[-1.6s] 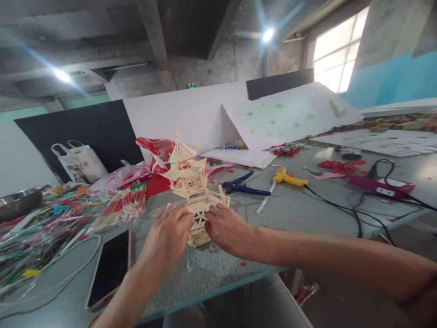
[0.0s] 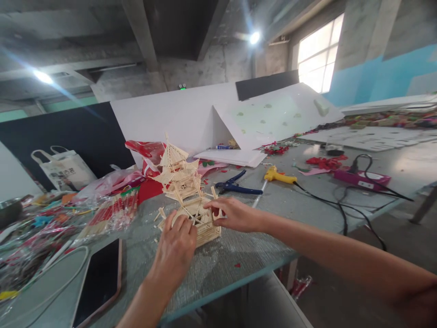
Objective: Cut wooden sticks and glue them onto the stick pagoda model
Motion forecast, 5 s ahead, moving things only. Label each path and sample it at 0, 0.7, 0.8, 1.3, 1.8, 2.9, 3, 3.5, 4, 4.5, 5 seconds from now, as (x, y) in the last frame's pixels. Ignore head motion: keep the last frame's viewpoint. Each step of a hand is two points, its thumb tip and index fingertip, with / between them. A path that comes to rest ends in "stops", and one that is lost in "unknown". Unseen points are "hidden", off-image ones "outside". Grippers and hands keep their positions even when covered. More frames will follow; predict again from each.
left hand: (190, 231)/(193, 235) (192, 233)/(197, 235) (191, 234)/(197, 234) (190, 233)/(197, 236) (192, 215)/(192, 221) (196, 221)/(196, 230) (197, 222)/(196, 230) (196, 222)/(195, 231) (196, 220)/(197, 229) (194, 225)/(196, 233) (197, 224)/(197, 231)
right hand: (216, 222)/(204, 211) (213, 223)/(205, 217) (214, 224)/(204, 217) (214, 224)/(206, 219) (213, 222)/(206, 218) (215, 222)/(210, 221) (215, 222)/(210, 221) (214, 223)/(210, 222) (214, 222)/(204, 215) (218, 211)/(212, 209) (219, 215)/(208, 213)

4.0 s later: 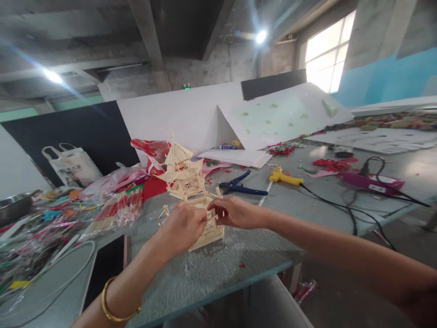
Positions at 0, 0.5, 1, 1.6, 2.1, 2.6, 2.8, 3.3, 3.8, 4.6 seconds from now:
left hand: (202, 219)/(202, 228) (199, 224)/(201, 232) (203, 223)/(202, 230) (199, 221)/(199, 229) (195, 221)/(195, 230) (200, 226)/(201, 233) (200, 225)/(201, 232) (195, 224)/(202, 228) (179, 215)/(178, 207) (198, 234)/(201, 233)
right hand: (219, 222)/(210, 215) (223, 211)/(217, 209) (224, 214)/(213, 212) (217, 220)/(209, 219) (219, 218)/(206, 219) (222, 218)/(209, 222) (220, 221)/(208, 220) (212, 229)/(211, 230) (215, 230)/(211, 231) (215, 230)/(214, 233)

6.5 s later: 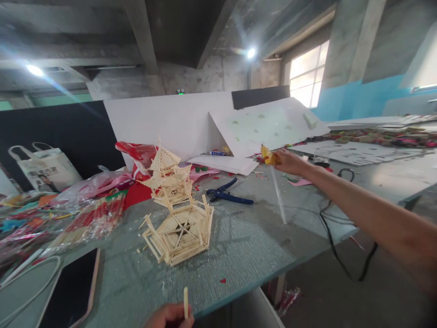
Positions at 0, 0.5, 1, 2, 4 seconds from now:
yellow hot glue gun: (268, 157) (263, 189) (262, 239) (258, 258) (260, 280)
short wooden stick: hidden (202, 270) (206, 263) (202, 265) (178, 260)
right hand: (270, 163)/(270, 160) (261, 198)/(255, 203) (266, 265)/(256, 255) (262, 293)/(269, 268) outside/(261, 285)

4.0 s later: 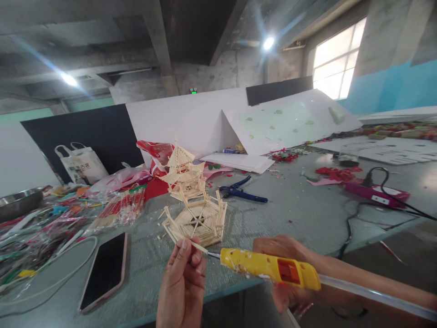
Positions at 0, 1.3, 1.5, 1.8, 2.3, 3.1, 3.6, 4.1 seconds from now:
yellow hot glue gun: (273, 269) (273, 184) (272, 186) (272, 191) stops
short wooden stick: (196, 246) (190, 214) (202, 213) hidden hidden hidden hidden hidden
left hand: (187, 243)/(191, 240) (181, 208)/(176, 209) (202, 213)/(199, 214) (208, 225)/(209, 227) (202, 230)/(204, 233) (196, 227)/(200, 228) (196, 225)/(200, 228) (195, 223)/(198, 227)
right hand: (278, 324)/(274, 275) (276, 188)/(283, 192) (272, 189)/(279, 191) (263, 182)/(265, 181) (226, 205)/(225, 200) (217, 212)/(215, 209) (222, 215)/(211, 211) (218, 221)/(207, 220)

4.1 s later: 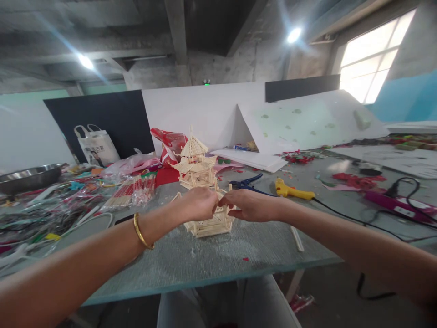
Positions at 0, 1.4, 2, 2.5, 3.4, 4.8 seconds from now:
left hand: (210, 211)/(212, 216) (209, 210)/(208, 215) (208, 208)/(208, 216) (208, 211)/(207, 218) (174, 247)/(179, 244) (213, 215)/(214, 222)
right hand: (232, 213)/(221, 210) (229, 212)/(220, 210) (230, 213)/(221, 210) (230, 213)/(219, 207) (223, 225)/(214, 221) (229, 209)/(218, 204)

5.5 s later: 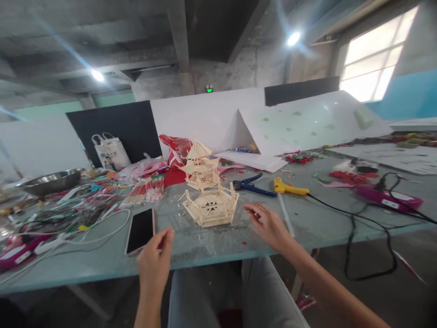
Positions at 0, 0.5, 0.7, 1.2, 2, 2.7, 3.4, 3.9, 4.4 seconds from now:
left hand: (169, 232)/(169, 230) (188, 229)/(190, 225) (185, 230)/(189, 225) (181, 224)/(185, 220) (190, 214)/(188, 205) (216, 206)/(216, 210) (196, 197)/(196, 193) (194, 204)/(196, 201) (195, 204)/(198, 205)
right hand: (251, 213)/(243, 209) (243, 217)/(236, 212) (242, 219)/(235, 213) (238, 224)/(229, 222) (239, 199)/(231, 193) (223, 202)/(218, 205) (221, 199)/(217, 196) (207, 205)/(203, 206) (208, 203)/(206, 205)

